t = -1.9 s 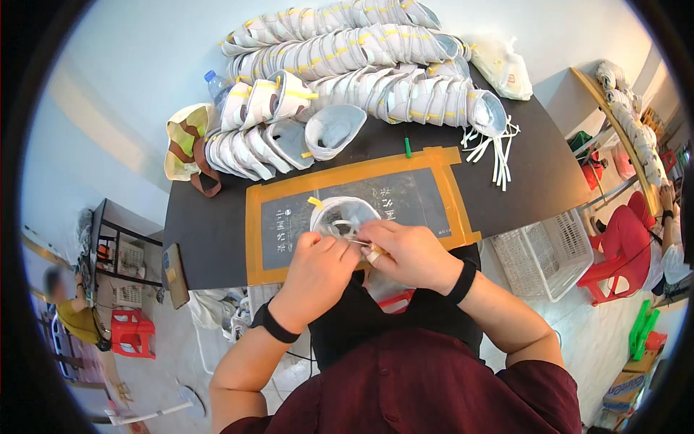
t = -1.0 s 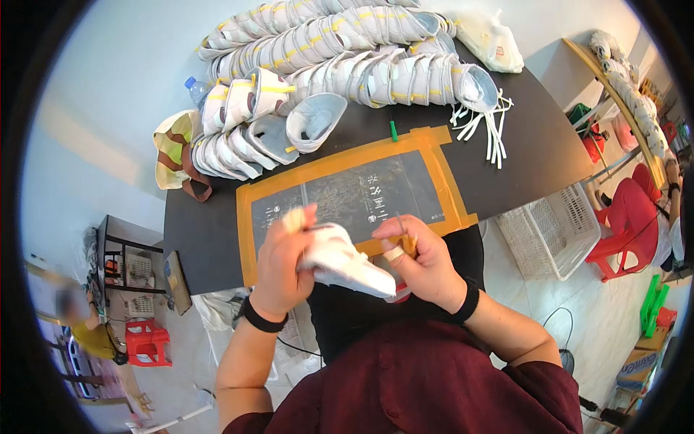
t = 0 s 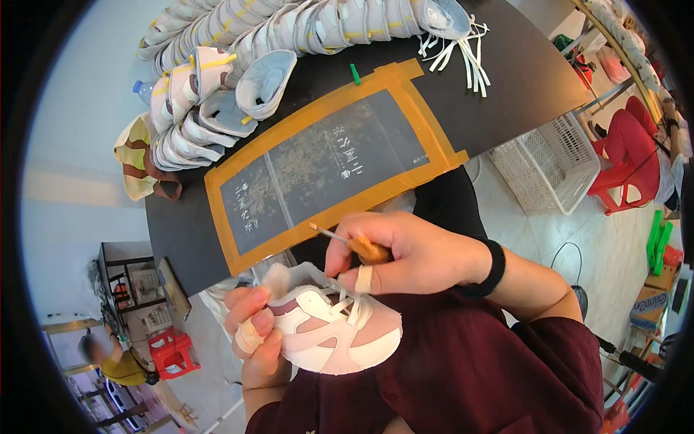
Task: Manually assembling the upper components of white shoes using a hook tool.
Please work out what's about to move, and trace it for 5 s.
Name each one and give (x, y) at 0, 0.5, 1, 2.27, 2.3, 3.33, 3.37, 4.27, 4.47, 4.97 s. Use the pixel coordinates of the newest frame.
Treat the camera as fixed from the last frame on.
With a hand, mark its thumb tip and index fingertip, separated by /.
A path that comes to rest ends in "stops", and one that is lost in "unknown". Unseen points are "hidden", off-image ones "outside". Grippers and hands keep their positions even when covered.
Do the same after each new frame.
white and pink laced shoe upper: (331, 323) (366, 348) (378, 357) (312, 213) (314, 211) (326, 197) (326, 197) (329, 198) (330, 198) (330, 191)
wooden-handled hook tool: (361, 247) (381, 302) (381, 318) (341, 222) (344, 222) (341, 205) stops
left hand: (282, 330)/(273, 330) (346, 333)/(355, 333) (353, 344)/(371, 355) (322, 184)/(318, 165) (323, 183)/(319, 164) (321, 189)/(320, 180) (321, 188)/(320, 179) (321, 181)/(316, 181) (322, 178)/(316, 177) (319, 175)/(316, 166)
right hand: (347, 282)/(332, 265) (371, 340)/(377, 324) (388, 350)/(392, 338) (352, 223)/(329, 203) (355, 224)/(333, 206) (346, 213)/(344, 193) (346, 213)/(344, 192) (346, 215)/(349, 196) (345, 214)/(342, 188) (343, 213)/(333, 181)

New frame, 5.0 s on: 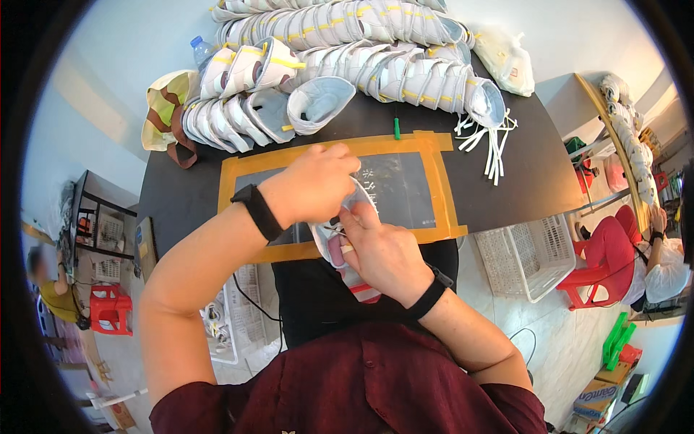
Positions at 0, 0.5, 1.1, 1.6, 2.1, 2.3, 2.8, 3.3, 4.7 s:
white and pink laced shoe upper: (342, 222) (336, 224) (333, 225) (332, 226) (329, 229) (324, 231) (321, 229) stops
left hand: (336, 205)/(336, 196) (328, 203)/(344, 201) (332, 202)/(347, 203) (326, 204)/(333, 201) (323, 206)/(326, 205) (321, 209)/(322, 208) (306, 202)/(315, 202) (304, 205)/(317, 203) (298, 206)/(306, 202)
right hand: (348, 246)/(349, 215) (347, 247)/(352, 221) (349, 245)/(349, 217) (348, 245)/(349, 220) (346, 243)/(348, 222) (343, 246)/(342, 227) (340, 245)/(341, 225) (335, 246)/(337, 221) (335, 243)/(327, 215)

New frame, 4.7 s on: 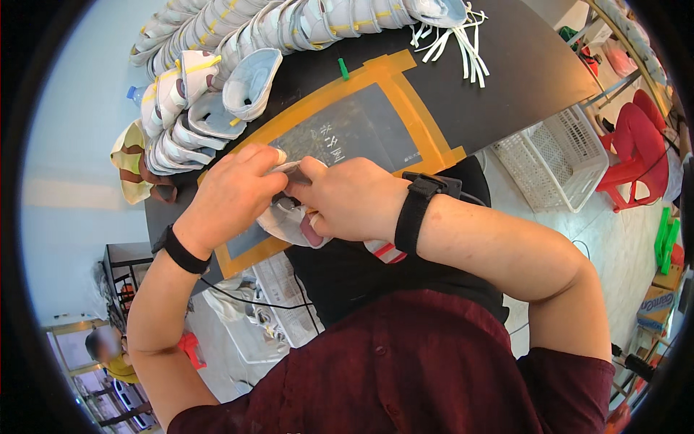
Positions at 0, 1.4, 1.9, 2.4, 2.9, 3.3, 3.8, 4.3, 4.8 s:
white and pink laced shoe upper: (295, 208) (313, 189) (313, 189) (312, 192) (311, 193) (313, 193) (310, 192) (312, 191) (318, 188)
left hand: (266, 194)/(270, 187) (295, 202)/(285, 195) (290, 204)/(284, 201) (297, 199)/(288, 199) (294, 201)/(287, 198) (295, 204)/(290, 199) (288, 204)/(284, 199) (292, 202)/(291, 196) (291, 191)/(291, 182)
right hand: (319, 218)/(302, 191) (343, 234)/(321, 203) (342, 237)/(313, 204) (338, 237)/(316, 203) (337, 233)/(317, 202) (336, 230)/(320, 205) (330, 233)/(318, 204) (333, 230)/(316, 201) (329, 228)/(314, 197)

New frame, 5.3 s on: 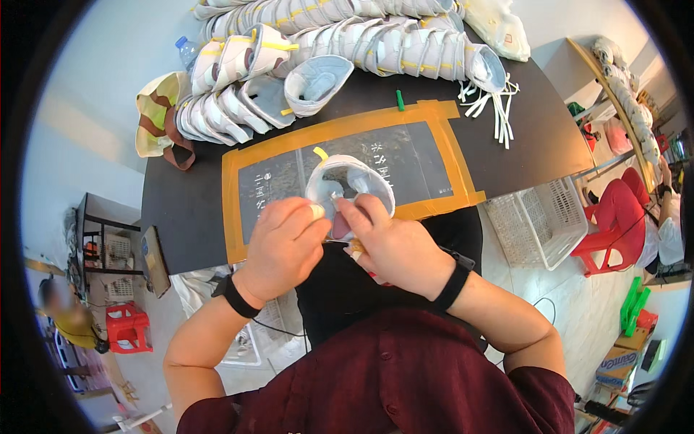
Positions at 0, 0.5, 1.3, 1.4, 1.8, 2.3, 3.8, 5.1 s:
white and pink laced shoe upper: (348, 193) (343, 192) (352, 187) (353, 186) (355, 183) (351, 182) (350, 174) (353, 252)
wooden-handled hook tool: (356, 246) (365, 199) hidden hidden hidden hidden hidden (406, 215)
left hand: (315, 242)/(327, 219) (341, 248)/(351, 214) (347, 241)/(352, 215) (347, 241)/(352, 214) (343, 242)/(347, 214) (346, 246)/(344, 203) (339, 239)/(342, 199) (304, 220)/(344, 219)
right hand: (355, 252)/(350, 206) (377, 230)/(380, 201) (371, 215)/(364, 198) (370, 207)/(365, 189) (365, 209)/(352, 178) (361, 214)/(349, 180) (357, 198)/(345, 172) (388, 237)/(385, 191)

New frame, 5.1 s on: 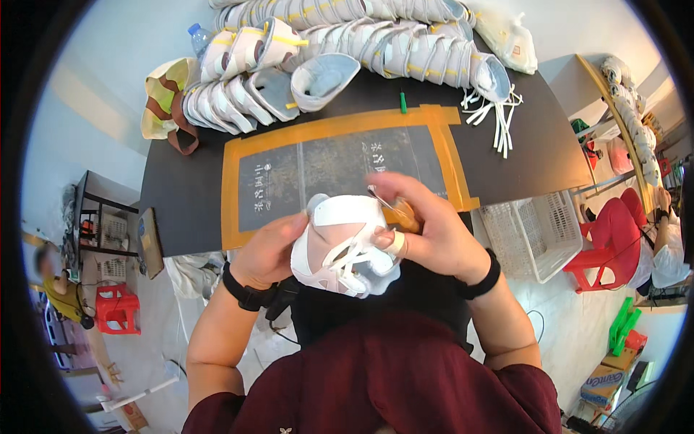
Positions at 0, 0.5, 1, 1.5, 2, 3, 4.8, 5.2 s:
white and pink laced shoe upper: (345, 245) (357, 253) (359, 264) (359, 274) (363, 285) (352, 293) hidden hidden
wooden-handled hook tool: (399, 214) (412, 228) (411, 243) (402, 249) (392, 286) (382, 298) (373, 276) (471, 212)
white and pink shoe upper: (323, 81) (323, 81) (323, 81) (323, 81) (323, 81) (323, 81) (323, 81) (346, 140)
left hand: (300, 210)/(339, 214) (333, 226)/(337, 217) (331, 238)/(344, 226) (343, 256)/(341, 229) (356, 299)/(351, 293) (358, 321)/(351, 321) (320, 149)/(319, 126) (309, 149)/(321, 150)
right hand: (380, 234)/(381, 189) (395, 245)/(382, 230) (394, 270)/(370, 243) (382, 272)/(371, 258) (373, 299)/(375, 287) (365, 309)/(374, 305) (361, 289)/(355, 277) (437, 223)/(439, 196)

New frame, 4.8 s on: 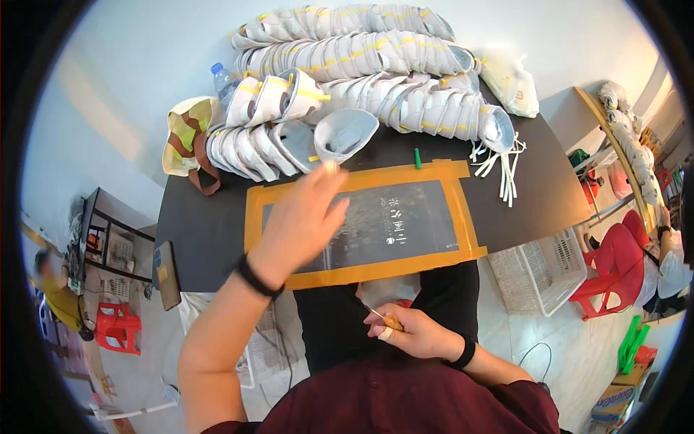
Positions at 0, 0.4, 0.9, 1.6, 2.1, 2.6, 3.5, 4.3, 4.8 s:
wooden-handled hook tool: (388, 321) (478, 262) (409, 275) (481, 153) (466, 139) (395, 246) (398, 244) (381, 260) (362, 240)
white and pink shoe upper: (345, 133) (365, 200) (389, 293) (381, 261) (385, 255) (363, 253) (357, 244) (353, 235) (351, 231)
white flat shoelace: hidden hidden hidden hidden hidden (371, 255) (395, 241) (395, 231) (414, 227)
left hand: (340, 206)/(339, 184) (332, 208)/(342, 208) (370, 317)/(369, 306) (353, 274)/(365, 264) (361, 264)/(370, 256) (357, 266)/(359, 258) (358, 258)/(354, 247) (353, 253)/(348, 244) (341, 233)/(338, 240)
right hand: (377, 334)/(370, 322) (449, 274)/(449, 248) (406, 283)/(406, 239) (488, 164)/(483, 159) (449, 150)/(450, 148) (382, 260)/(385, 254) (391, 255)/(395, 241) (400, 276)/(381, 254) (368, 249)/(357, 239)

